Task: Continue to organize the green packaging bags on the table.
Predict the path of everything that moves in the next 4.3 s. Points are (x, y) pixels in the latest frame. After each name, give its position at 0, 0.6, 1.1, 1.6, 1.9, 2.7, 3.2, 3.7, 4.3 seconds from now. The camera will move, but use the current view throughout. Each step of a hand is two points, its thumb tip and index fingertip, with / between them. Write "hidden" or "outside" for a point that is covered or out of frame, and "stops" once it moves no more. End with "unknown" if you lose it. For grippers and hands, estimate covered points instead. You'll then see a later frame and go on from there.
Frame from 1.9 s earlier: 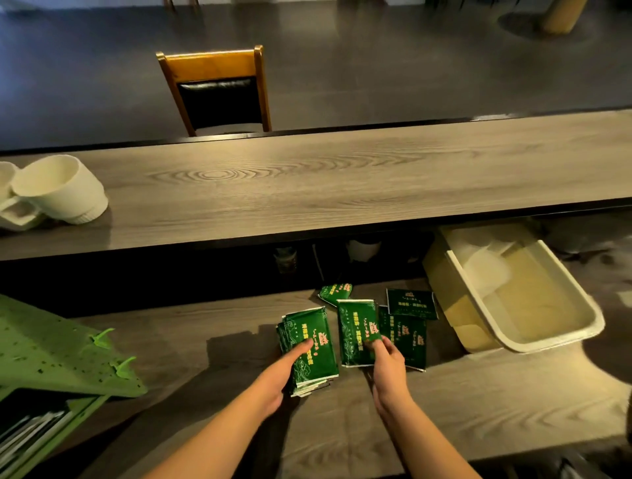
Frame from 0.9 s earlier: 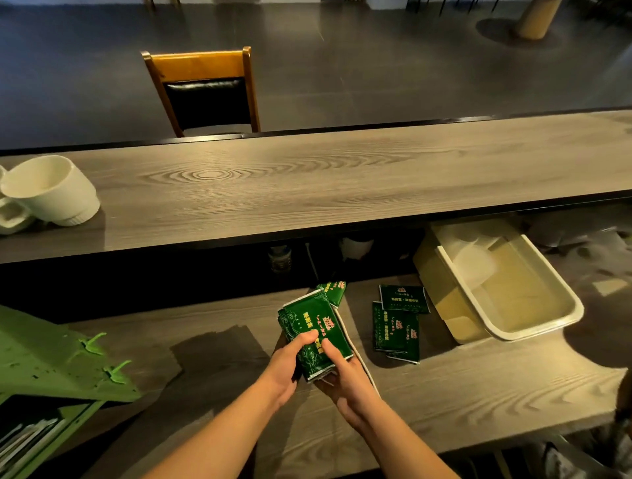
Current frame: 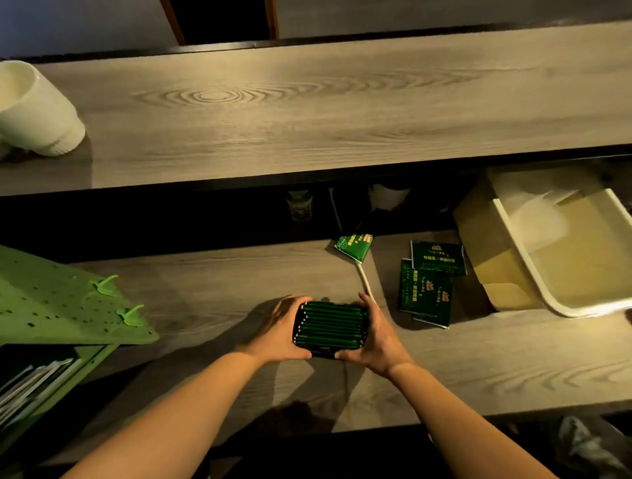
stack of green packets: (331, 328) (328, 325) (328, 310) (321, 286) (344, 285) (366, 286) (339, 294) (346, 299) (350, 289)
green packet: (420, 288) (420, 288) (420, 288) (420, 288) (420, 288) (422, 288) (410, 288) (356, 283) hidden
green packet: (440, 308) (440, 308) (440, 308) (440, 308) (440, 308) (440, 308) (440, 308) (440, 308) (437, 288)
left hand: (314, 354)/(311, 301) (312, 351)/(312, 302) (312, 332)/(305, 285) (332, 284)/(334, 278) (352, 281)/(356, 276) (370, 271)/(368, 279) (345, 280)/(348, 288) (346, 270)/(357, 281) (355, 275)/(357, 284)
right hand: (334, 358)/(358, 297) (334, 353)/(349, 303) (336, 342)/(351, 303) (321, 307)/(342, 284) (360, 285)/(367, 263) (421, 293)/(443, 291) (412, 291)/(412, 281) (353, 292)/(374, 257) (426, 298)/(440, 306)

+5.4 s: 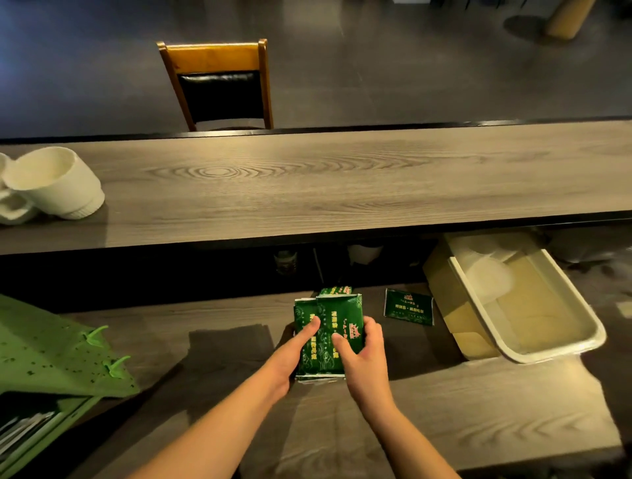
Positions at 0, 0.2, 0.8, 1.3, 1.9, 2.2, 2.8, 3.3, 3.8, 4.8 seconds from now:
stack of green packets: (314, 341) (314, 341) (325, 336) (343, 331) (334, 339) (319, 347) (282, 343) (268, 335) (268, 334) (227, 342)
green packet: (341, 331) (315, 336) hidden hidden hidden hidden hidden hidden hidden hidden
green packet: (409, 306) (409, 306) (409, 306) (400, 304) (395, 327) (342, 337) (282, 338) hidden hidden hidden
green packet: (335, 290) (335, 290) (335, 290) (335, 290) (335, 290) (335, 290) (335, 290) (335, 293) (328, 302) (223, 334)
left hand: (323, 323)/(330, 330) (317, 329)/(327, 331) (331, 323)/(337, 331) (347, 318)/(348, 329) (342, 326)/(342, 336) (322, 332)/(334, 340) (285, 334)/(296, 337) (266, 327)/(278, 331) (273, 322)/(277, 330) (232, 336)/(251, 324)
right hand: (333, 338)/(342, 322) (312, 343)/(335, 306) (376, 313)/(382, 307) (400, 309)/(414, 287) (396, 318)/(397, 314) (339, 327)/(344, 320) (292, 314)/(299, 292) (333, 294)/(361, 300) (326, 315)/(329, 306) (209, 358)/(277, 303)

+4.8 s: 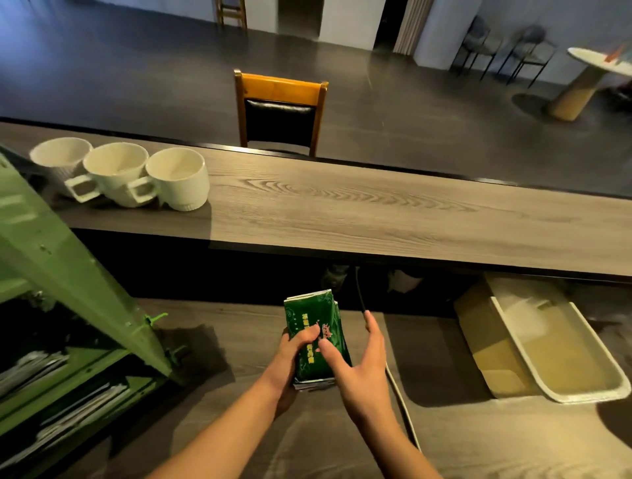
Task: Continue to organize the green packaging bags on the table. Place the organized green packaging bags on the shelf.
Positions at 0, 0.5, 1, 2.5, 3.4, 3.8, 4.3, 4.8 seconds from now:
stack of green packets: (315, 339) (299, 326) (232, 361) hidden outside outside outside outside
left hand: (324, 334)/(324, 328) (307, 327)/(294, 301) (240, 374)/(237, 329) unknown
right hand: (318, 348)/(359, 311) (304, 348)/(310, 300) (243, 377)/(231, 304) unknown

